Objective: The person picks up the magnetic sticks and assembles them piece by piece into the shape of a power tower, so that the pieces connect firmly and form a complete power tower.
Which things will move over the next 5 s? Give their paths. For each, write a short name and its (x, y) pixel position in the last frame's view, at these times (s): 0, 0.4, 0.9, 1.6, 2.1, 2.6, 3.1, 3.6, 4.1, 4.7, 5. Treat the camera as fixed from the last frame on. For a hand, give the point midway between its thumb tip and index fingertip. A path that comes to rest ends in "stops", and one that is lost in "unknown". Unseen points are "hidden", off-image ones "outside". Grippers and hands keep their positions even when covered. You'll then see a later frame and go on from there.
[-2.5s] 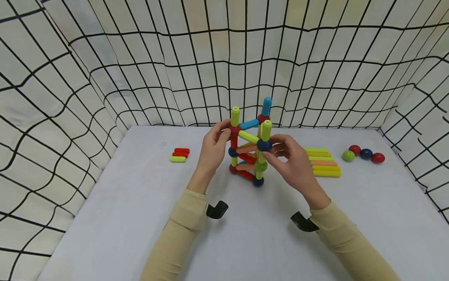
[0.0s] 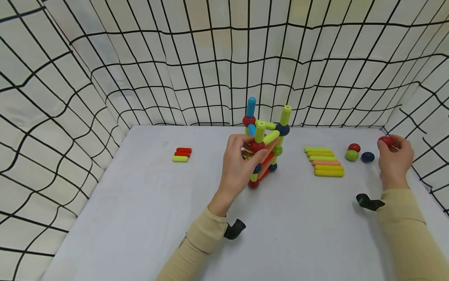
magnetic stick and ball tower: (264, 148) (264, 149) (264, 149) (263, 149) (264, 149) (264, 149) (263, 148) (255, 150) (257, 153) (264, 151) (266, 151)
red magnetic ball: (386, 142) (334, 103) (293, 102) (290, 100) (292, 99) (291, 99) (292, 100) (279, 98) (272, 95) stops
dark blue magnetic ball: (368, 157) (368, 157) (368, 157) (368, 157) (368, 157) (368, 157) (368, 157) (368, 157) (365, 156) (357, 134) (329, 118)
left hand: (253, 146) (252, 146) (252, 146) (252, 146) (253, 146) (236, 141) (242, 117) (235, 132) (237, 139) (246, 142) (248, 143)
right hand: (374, 137) (325, 103) (284, 101) (280, 99) (284, 98) (318, 114) (372, 145) (365, 152) (355, 150) (347, 129) (320, 116)

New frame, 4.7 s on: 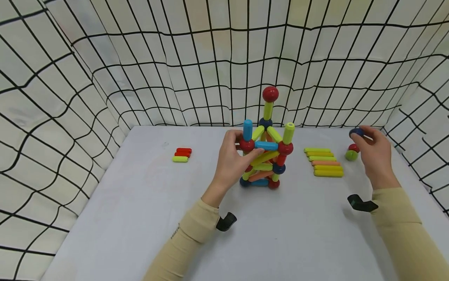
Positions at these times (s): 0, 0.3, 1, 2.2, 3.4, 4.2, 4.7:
red magnetic ball: (270, 94) (270, 94) (270, 94) (256, 94) (248, 106) stops
dark blue magnetic ball: (356, 134) (328, 117) (301, 115) (296, 103) (281, 93) stops
green magnetic ball: (351, 155) (351, 155) (351, 155) (351, 155) (351, 155) (352, 154) (348, 147)
left hand: (245, 142) (248, 143) (252, 145) (253, 150) (242, 130) (242, 134) (241, 134)
right hand: (346, 129) (319, 116) (292, 113) (281, 131) (350, 137) (345, 155) (341, 145)

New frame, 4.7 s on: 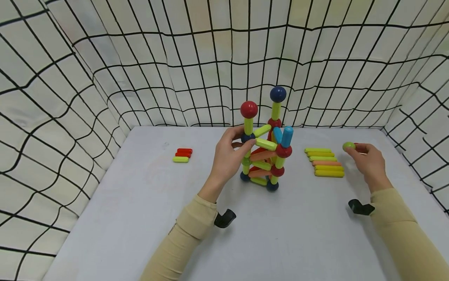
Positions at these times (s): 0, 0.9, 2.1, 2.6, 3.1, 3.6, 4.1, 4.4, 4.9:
green magnetic ball: (349, 147) (292, 123) stops
long yellow magnetic stick: (329, 173) (329, 173) (329, 173) (333, 178) (316, 153) (293, 128) (284, 116) (283, 117) (280, 121)
right hand: (341, 145) (284, 123) (325, 167) (321, 178) (305, 155) (283, 123) (276, 119) (274, 120) (276, 138)

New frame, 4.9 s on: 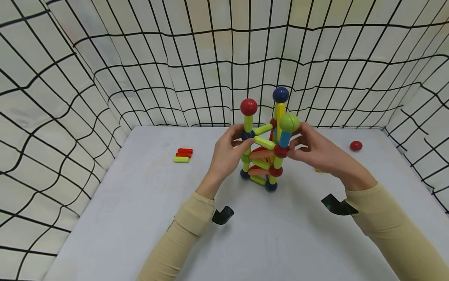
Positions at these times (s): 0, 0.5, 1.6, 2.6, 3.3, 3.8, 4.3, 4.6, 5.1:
red magnetic ball: (248, 107) (255, 114) (290, 117) stops
dark blue magnetic ball: (281, 94) (260, 91) (250, 106) (248, 110) stops
green magnetic ball: (289, 123) (296, 106) (282, 91) (276, 92) stops
long yellow magnetic stick: (280, 122) (273, 112) (265, 115) stops
long yellow magnetic stick: (319, 170) (319, 170) (319, 170) (332, 175) (307, 140) (292, 117) (288, 114) (284, 113) (278, 118)
right hand: (277, 139) (282, 132) (313, 135) (321, 175) (297, 134) (282, 116) (277, 114) (276, 116) (272, 119)

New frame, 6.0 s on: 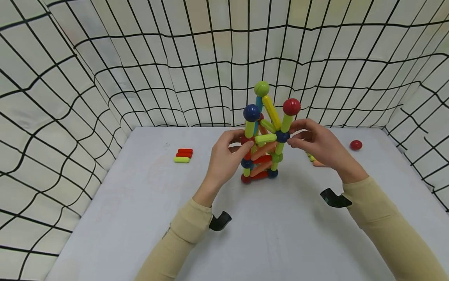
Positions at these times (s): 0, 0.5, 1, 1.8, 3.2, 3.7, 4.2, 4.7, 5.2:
red magnetic ball: (291, 107) (277, 93) (277, 92) (272, 93) (272, 93) (272, 93) (272, 93) (272, 93) (261, 90)
dark blue magnetic ball: (251, 113) (278, 117) (278, 117) (278, 117) (278, 117) (278, 117) (278, 117) (278, 118) (284, 109)
green magnetic ball: (262, 88) (240, 101) (241, 101) (238, 104) (238, 104) (238, 104) (238, 104) (238, 104) (240, 109)
long yellow magnetic stick: (272, 112) (257, 112) (257, 111) (254, 113) stops
long peach magnetic stick: (319, 164) (319, 164) (319, 164) (326, 169) (279, 119) (273, 115) (271, 114) stops
left hand: (241, 138) (252, 145) (229, 126) (229, 128) (228, 129) (228, 129) (228, 129) (229, 129) (232, 136)
right hand: (279, 135) (271, 124) (305, 148) (312, 168) (268, 116) (265, 117) (265, 119) (267, 136) (270, 139)

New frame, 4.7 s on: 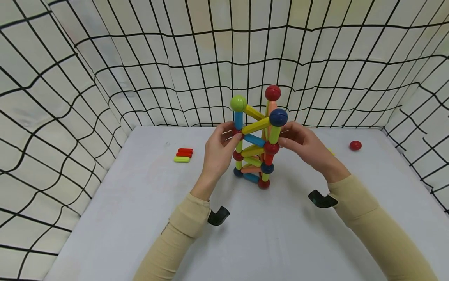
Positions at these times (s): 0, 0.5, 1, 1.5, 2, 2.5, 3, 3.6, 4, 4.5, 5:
red magnetic ball: (273, 93) (262, 90) (248, 99) (248, 99) (248, 99) (248, 99) (248, 99) (248, 99) (249, 99) (260, 94) (279, 97)
dark blue magnetic ball: (279, 118) (285, 109) (286, 98) (286, 98) (286, 98) (286, 98) (287, 102) (287, 106) (287, 106) (290, 112) (281, 122)
green magnetic ball: (239, 104) (240, 108) (271, 123) (270, 123) (270, 123) (270, 123) (266, 124) (259, 126) (259, 126) (247, 118) (242, 105)
long yellow magnetic stick: (257, 126) (262, 124) (280, 115) (280, 115) (280, 115) (280, 115) (278, 124) (273, 130) (273, 130) (269, 130) (259, 129)
long yellow magnetic stick: (255, 113) (252, 115) (255, 127) (255, 127) (255, 127) (255, 127) hidden hidden hidden hidden (258, 116)
long peach magnetic stick: (272, 112) (269, 114) (262, 110) (261, 110) (261, 110) (261, 110) (262, 111) (264, 114) (264, 114) (270, 115) (276, 112)
short lime magnetic stick: (182, 159) (182, 159) (182, 159) (184, 159) (197, 163) (246, 128) (252, 114) (251, 111) (252, 110) (255, 105) (261, 100)
left hand: (230, 129) (233, 136) (221, 148) (173, 156) (191, 163) (233, 125) (238, 113) (238, 112) (249, 122) (237, 116) (224, 117)
right hand: (268, 136) (270, 139) (274, 130) (273, 130) (273, 130) (273, 130) (271, 134) (269, 137) (269, 138) (270, 144) (269, 151)

